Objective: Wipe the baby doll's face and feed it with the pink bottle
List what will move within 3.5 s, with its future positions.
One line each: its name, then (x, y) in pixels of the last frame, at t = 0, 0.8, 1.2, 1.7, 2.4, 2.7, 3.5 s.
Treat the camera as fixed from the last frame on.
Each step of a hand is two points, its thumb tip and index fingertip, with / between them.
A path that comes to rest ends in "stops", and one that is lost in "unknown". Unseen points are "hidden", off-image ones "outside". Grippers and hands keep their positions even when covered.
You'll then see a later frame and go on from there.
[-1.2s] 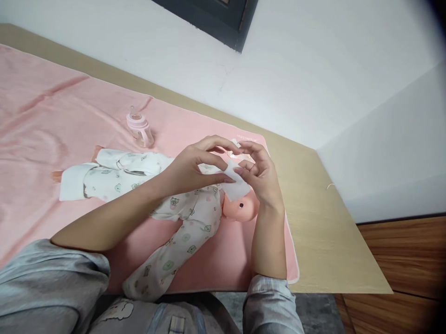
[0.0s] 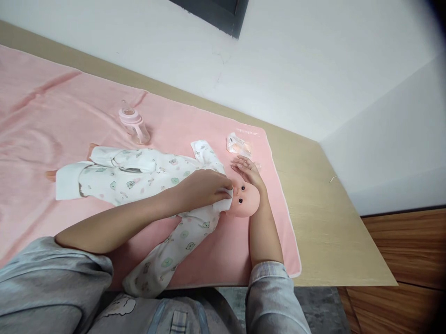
white folded wipe: (224, 200) (222, 197) (224, 190) (227, 184) (230, 184) (231, 188) (230, 187)
left hand: (225, 193)/(224, 198) (221, 188)/(221, 193) (222, 184)/(225, 187) (223, 181)/(230, 187) (224, 181)/(235, 189) (225, 185)/(236, 193) (219, 183)/(236, 188)

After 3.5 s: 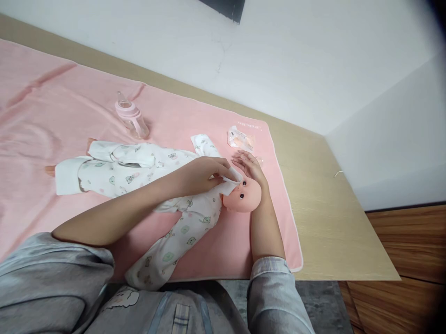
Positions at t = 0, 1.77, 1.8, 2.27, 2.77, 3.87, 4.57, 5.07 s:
white folded wipe: (231, 182) (225, 189) (225, 189) (226, 186) (231, 178) (232, 180) (221, 148) (211, 148)
left hand: (219, 178)/(237, 182) (227, 186)/(223, 189) (227, 186)/(223, 189) (224, 180)/(225, 182) (225, 177)/(233, 179) (219, 180)/(235, 186) (209, 154)/(219, 157) (194, 139)/(197, 142)

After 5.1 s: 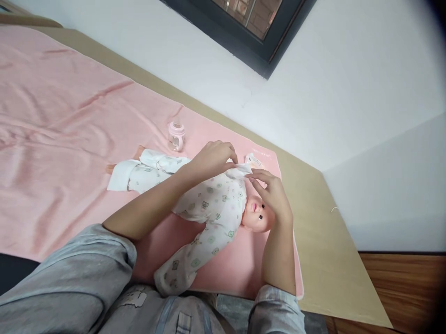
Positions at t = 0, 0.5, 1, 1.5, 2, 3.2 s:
white folded wipe: (240, 171) (264, 162) (255, 161) (255, 161) (255, 161) hidden
pink baby bottle: (176, 136) (176, 136) (176, 136) (177, 135) (179, 130) (259, 171)
clear bottle cap: hidden hidden hidden hidden (270, 188) (274, 170)
left hand: (234, 163)/(234, 166) (185, 122)/(182, 109) unknown
right hand: (251, 178)/(244, 177) (265, 165)/(266, 160) (272, 167)/(272, 165) unknown

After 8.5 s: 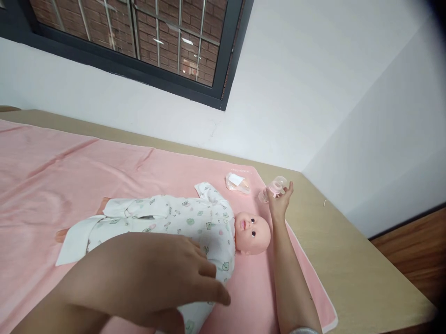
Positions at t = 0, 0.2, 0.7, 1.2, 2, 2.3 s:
pink baby bottle: (272, 190) (272, 182) (236, 184) (228, 188) (193, 169) (168, 170)
clear bottle cap: (279, 185) (282, 175) (248, 174) (239, 178) (272, 182) (265, 202)
right hand: (267, 189)/(291, 182) (266, 183)/(291, 172) (231, 189)/(254, 163) (222, 193)/(235, 171) (263, 184)/(272, 180) (260, 200)/(269, 196)

